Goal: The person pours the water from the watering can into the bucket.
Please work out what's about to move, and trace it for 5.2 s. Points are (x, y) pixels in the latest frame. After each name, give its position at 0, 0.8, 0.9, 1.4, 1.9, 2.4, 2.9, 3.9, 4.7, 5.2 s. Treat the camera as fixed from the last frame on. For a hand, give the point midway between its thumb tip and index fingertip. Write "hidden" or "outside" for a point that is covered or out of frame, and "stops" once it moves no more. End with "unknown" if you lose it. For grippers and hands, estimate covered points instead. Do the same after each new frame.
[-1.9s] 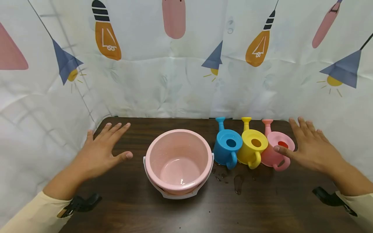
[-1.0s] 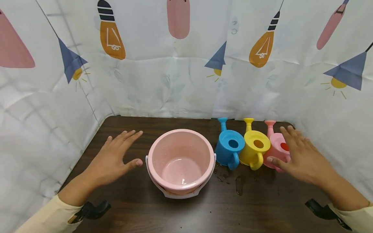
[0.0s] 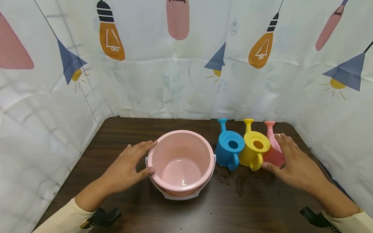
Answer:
right hand: (267, 149) (262, 155) (261, 155) (256, 161) (247, 165) (238, 166) (232, 164) (229, 164) (233, 166) (235, 164)

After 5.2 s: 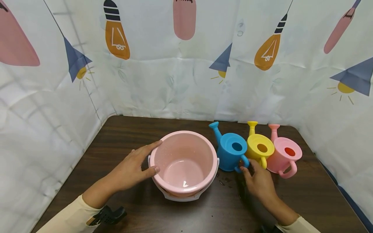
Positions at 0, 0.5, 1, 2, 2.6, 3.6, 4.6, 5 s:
blue watering can: (231, 151) (235, 145) (239, 140) (240, 139) (235, 139) (229, 139) (225, 139) (224, 138)
right hand: (238, 166) (247, 161) (256, 151) (264, 141) (259, 137) (251, 132) (244, 130) (241, 129)

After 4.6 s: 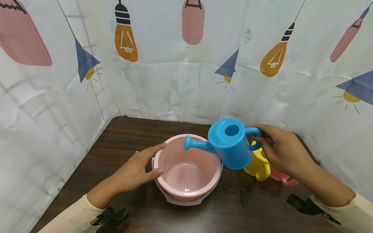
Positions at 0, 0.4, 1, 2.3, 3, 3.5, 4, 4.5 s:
right hand: (250, 135) (247, 134) (246, 133) (241, 132) stops

